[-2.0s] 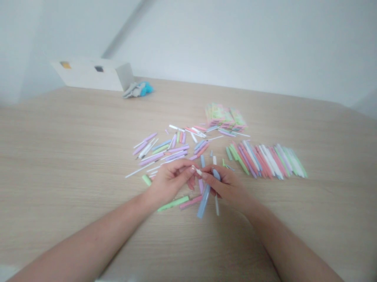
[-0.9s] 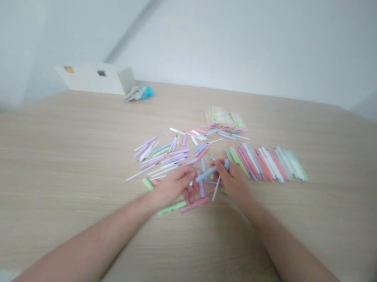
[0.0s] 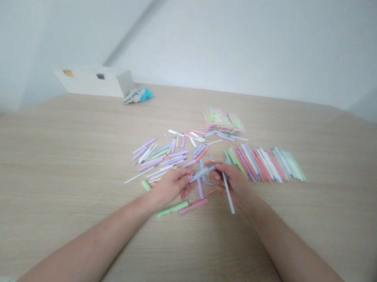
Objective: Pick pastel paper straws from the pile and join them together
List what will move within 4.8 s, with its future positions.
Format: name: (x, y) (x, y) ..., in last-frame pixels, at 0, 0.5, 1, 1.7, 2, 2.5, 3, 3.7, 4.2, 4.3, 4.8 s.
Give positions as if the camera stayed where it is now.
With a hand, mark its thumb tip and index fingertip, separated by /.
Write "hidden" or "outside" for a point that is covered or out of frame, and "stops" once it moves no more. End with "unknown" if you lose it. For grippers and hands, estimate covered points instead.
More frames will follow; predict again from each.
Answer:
blue pen barrel: (227, 163) (223, 157) (219, 153) (196, 143) (194, 144) (208, 141) (209, 138) (213, 132) (202, 133) (203, 133) (208, 135)
blue pen front section: (202, 174) (191, 165) (191, 168) stops
thin white pen refill: (229, 193) (242, 180) hidden hidden hidden hidden hidden hidden hidden hidden hidden
left hand: (197, 176)/(194, 185) (181, 168)/(182, 172) (185, 174)/(184, 176) (184, 177)/(185, 178) (183, 179)/(184, 178) (184, 179)/(184, 179) (185, 179)/(184, 179) (184, 181)/(184, 181) (186, 181)/(185, 181) (186, 180)/(185, 181) (192, 177)/(194, 178)
right hand: (215, 165)/(207, 165) (236, 151)/(232, 156) (211, 153)/(206, 155) (194, 145)/(196, 146) (194, 147)/(196, 147) (205, 142)/(205, 146) (206, 142)/(204, 142) (210, 134)/(208, 133) (200, 134)/(201, 135) (200, 134)/(201, 135) (202, 137)/(201, 139)

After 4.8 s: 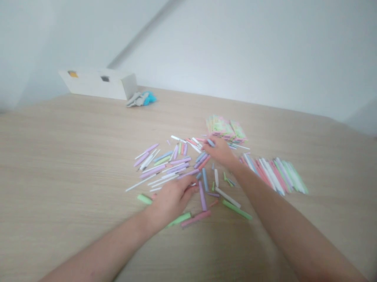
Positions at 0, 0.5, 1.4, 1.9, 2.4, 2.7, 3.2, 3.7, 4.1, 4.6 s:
blue pen barrel: (211, 143) (229, 187) (234, 197) (236, 196) (228, 198) (232, 194) (230, 194) (228, 192) (226, 191) (222, 186)
thin white pen refill: hidden hidden hidden hidden hidden hidden hidden (221, 220) (228, 220) (227, 212)
small white pen tip: hidden (199, 185) (205, 191) (205, 193) (204, 194) (206, 192) (205, 191) (203, 187) (205, 190) (205, 193)
left hand: (195, 187)/(197, 188) (198, 188)/(205, 190) (203, 197)/(208, 196) (202, 198)/(208, 198) (202, 198)/(207, 191) (204, 200)/(214, 188) (203, 198)/(210, 190) (205, 193)/(207, 193) (205, 196)/(208, 194) (205, 198)/(208, 196)
right hand: (205, 145)/(204, 147) (213, 181)/(209, 179) (216, 189)/(215, 188) (216, 189)/(215, 187) (209, 194)/(208, 193) (213, 190)/(212, 189) (211, 190)/(212, 191) (225, 181)/(223, 189) (228, 175)/(221, 186) (223, 180)/(220, 185)

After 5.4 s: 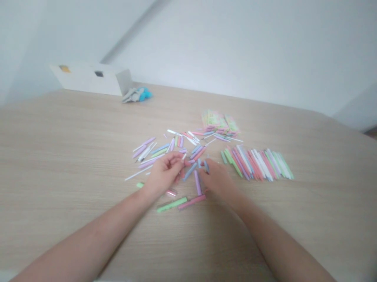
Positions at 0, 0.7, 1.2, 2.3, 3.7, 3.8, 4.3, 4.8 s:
blue pen barrel: (207, 167) (198, 165) (212, 167) (206, 176) (209, 175) stops
blue pen front section: (190, 171) (188, 165) (199, 159) (192, 160) (184, 157) (186, 160) (189, 162) (194, 171)
small white pen tip: (184, 157) (182, 154) (189, 161) (193, 169) (196, 170) (197, 169) (195, 171) hidden
left hand: (188, 160)/(187, 160) (185, 157)/(185, 156) (193, 165)/(193, 163) (196, 174)/(199, 168) (184, 161)/(187, 154) (183, 163)/(189, 157) (182, 163)/(191, 161) (185, 171)/(197, 169)
right hand: (202, 169)/(201, 168) (194, 167)/(193, 169) (200, 166)/(198, 167) (194, 176)/(193, 184) (198, 176)/(196, 185) stops

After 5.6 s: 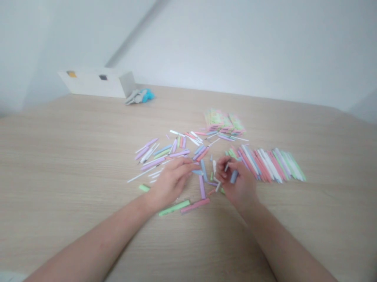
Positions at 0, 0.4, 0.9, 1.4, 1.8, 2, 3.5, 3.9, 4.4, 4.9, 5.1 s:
blue pen barrel: (234, 177) (234, 171) (234, 170) (232, 170) (223, 173) (221, 173) (238, 157) (237, 158) (222, 162) (215, 166) (214, 167)
thin white pen refill: (221, 180) (223, 171) (215, 163) (213, 163) (207, 167) (206, 168) (210, 163) (210, 164) (206, 167) hidden hidden
right hand: (226, 164)/(222, 164) (232, 152)/(226, 153) (233, 154)/(225, 156) (229, 156)/(221, 159) (214, 162)/(206, 163) (213, 163)/(205, 164) (245, 152)/(238, 154) (242, 152)/(236, 155) (226, 158)/(221, 159) (212, 166)/(213, 166) (211, 165)/(212, 169)

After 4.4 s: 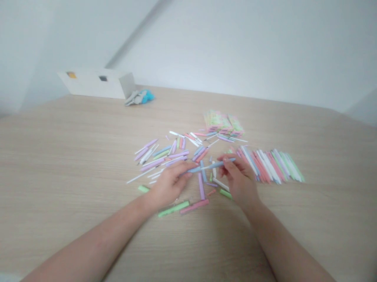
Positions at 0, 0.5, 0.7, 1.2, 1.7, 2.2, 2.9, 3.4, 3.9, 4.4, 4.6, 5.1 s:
blue pen barrel: (221, 163) (214, 167) (213, 168) (211, 170) (212, 170) (211, 168) (211, 169) (209, 171) (211, 171) (205, 166) stops
blue pen front section: (195, 170) (195, 171) (196, 171) (196, 171) (196, 171) (195, 170) (196, 170) (197, 171) (197, 171) (189, 166) stops
left hand: (190, 173)/(199, 166) (190, 174)/(202, 168) (189, 175)/(201, 167) (189, 175)/(201, 168) (189, 174)/(201, 169) (188, 173)/(200, 166) (188, 173)/(200, 166) (187, 173)/(201, 167) (186, 173)/(200, 167) (188, 166)/(192, 156) (180, 157)/(183, 166) (182, 160)/(181, 172)
right hand: (225, 159)/(220, 160) (212, 167)/(212, 167) (211, 166)/(212, 170) (212, 166)/(210, 172) (211, 169)/(211, 175) (211, 173)/(210, 165) (211, 171)/(210, 168) (211, 168)/(215, 182) (209, 172)/(207, 173) (212, 168)/(211, 170) stops

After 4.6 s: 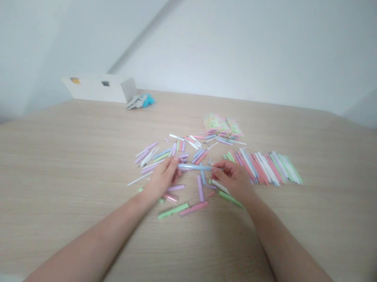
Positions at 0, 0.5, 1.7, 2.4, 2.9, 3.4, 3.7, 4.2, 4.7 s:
blue pen barrel: (203, 168) (202, 169) (209, 163) (242, 159) (239, 161) (235, 160) stops
blue pen front section: (187, 167) (187, 168) (196, 158) (237, 153) (233, 154) stops
green pen section: (225, 157) (225, 157) (225, 157) (225, 157) (225, 157) (225, 157) (224, 160) (217, 159) (207, 162)
right hand: (212, 169)/(211, 171) (211, 168)/(211, 173) (214, 170)/(214, 172) (242, 165)/(246, 172) (241, 168)/(245, 170) (232, 165)/(231, 166) (230, 166)/(226, 164) (226, 170)/(214, 165) (216, 172)/(206, 170)

